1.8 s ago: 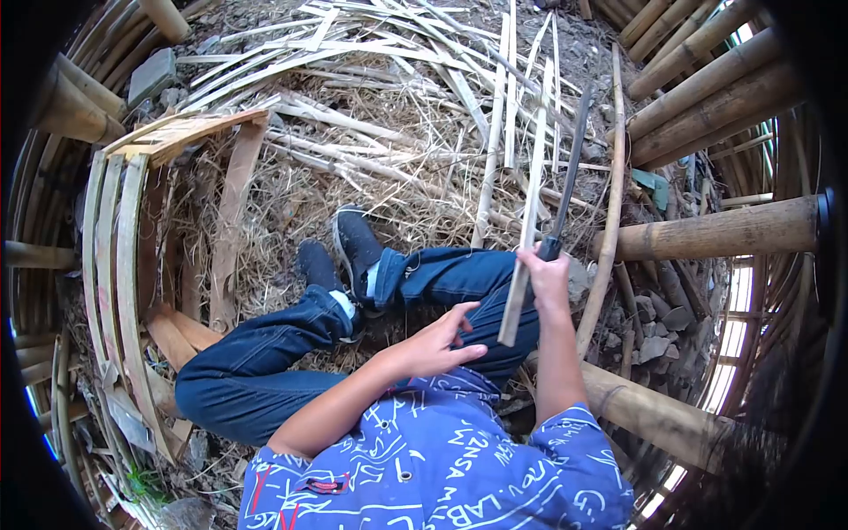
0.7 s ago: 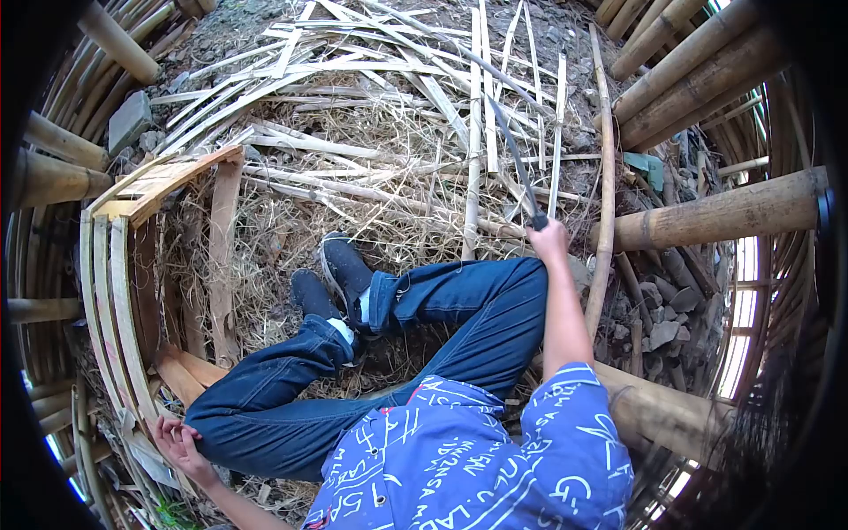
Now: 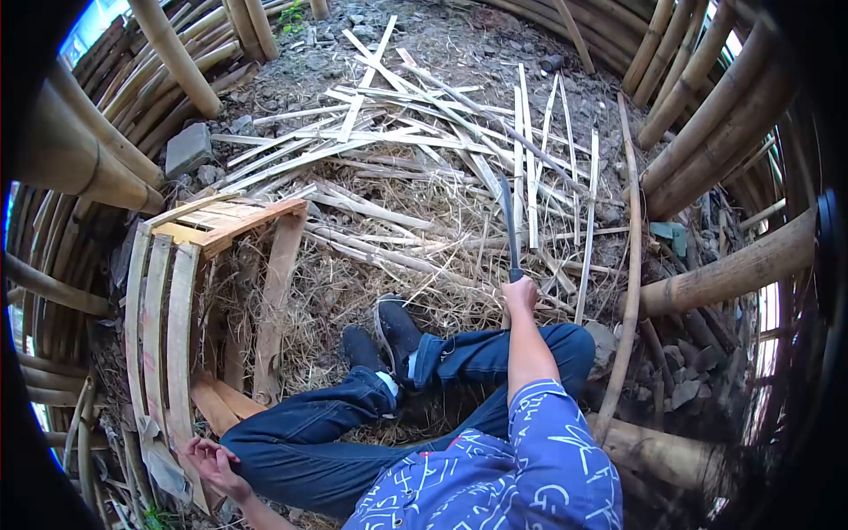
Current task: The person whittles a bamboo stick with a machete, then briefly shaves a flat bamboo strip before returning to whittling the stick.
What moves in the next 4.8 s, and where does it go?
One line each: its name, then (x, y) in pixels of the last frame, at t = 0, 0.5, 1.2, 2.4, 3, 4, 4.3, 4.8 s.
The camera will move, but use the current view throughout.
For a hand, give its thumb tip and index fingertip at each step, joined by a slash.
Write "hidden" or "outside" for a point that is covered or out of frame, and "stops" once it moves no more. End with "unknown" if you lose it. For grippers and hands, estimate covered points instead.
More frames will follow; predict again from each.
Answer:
machete with black handle: (510, 232) (549, 193) (394, 322) (441, 315) (578, 186) (452, 202) (377, 174) (382, 176)
wide flat bamboo strip: (518, 199) (512, 214) (374, 353) (365, 365) (519, 242) (444, 150) stops
left hand: (217, 445)/(197, 431) (220, 449)/(199, 435) (349, 463)/(361, 453) (335, 518)/(335, 500) (350, 420)/(332, 392) (282, 416)/(277, 389) (285, 420)/(278, 390) (286, 423)/(280, 389)
right hand: (508, 280)/(517, 282) (506, 259)/(507, 259) (360, 431)/(376, 433) (377, 380)/(396, 370) (539, 223)/(545, 224) (438, 208)/(442, 203) (401, 217)/(405, 213) (418, 213)/(419, 208)

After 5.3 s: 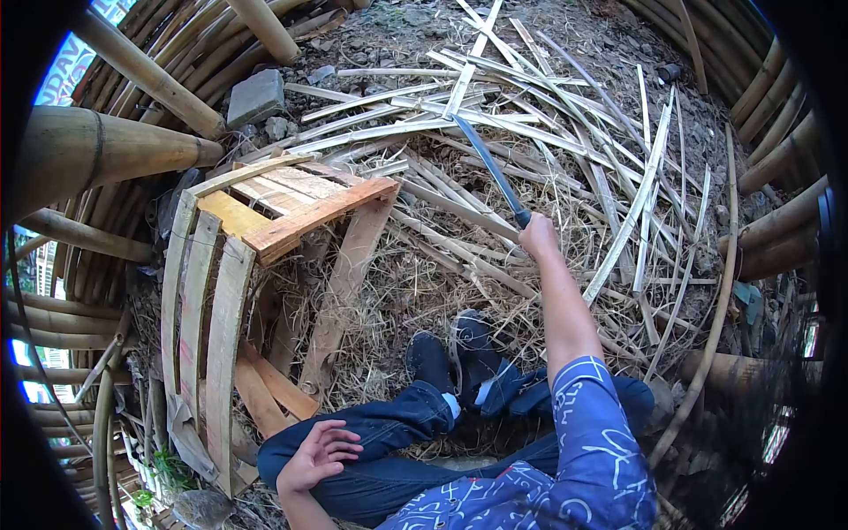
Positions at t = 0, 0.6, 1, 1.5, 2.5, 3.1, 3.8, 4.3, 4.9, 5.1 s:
machete with black handle: (492, 170) (492, 186) (501, 184) (504, 171) (512, 52) hidden (809, 175) (739, 195) (642, 290) (543, 405)
long brownish bamboo stick: (460, 209) (460, 209) (460, 209) (472, 178) (550, 42) (678, 112) (658, 275) (621, 319) (515, 308) (514, 320)
right hand: (529, 225)/(529, 222) (529, 242)/(536, 234) (533, 238)/(539, 231) (543, 226)/(552, 221) (590, 112)/(590, 103) unknown

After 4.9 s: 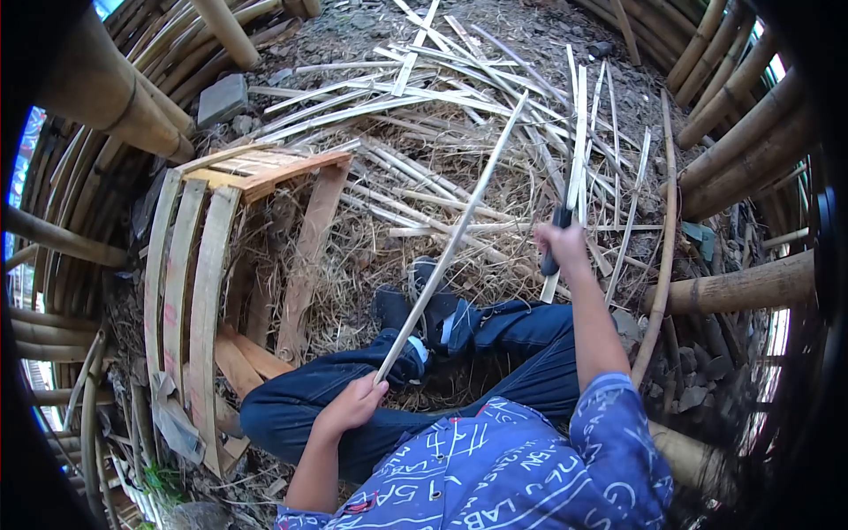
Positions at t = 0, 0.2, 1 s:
machete with black handle: (567, 201) (501, 318) (384, 335)
long brownish bamboo stick: (458, 232) (459, 243) (462, 266)
left hand: (387, 381)/(381, 391) (387, 378)/(379, 389) (405, 395)/(401, 407)
right hand: (538, 221)/(541, 224) (487, 322)/(493, 314) (474, 361)/(477, 354)

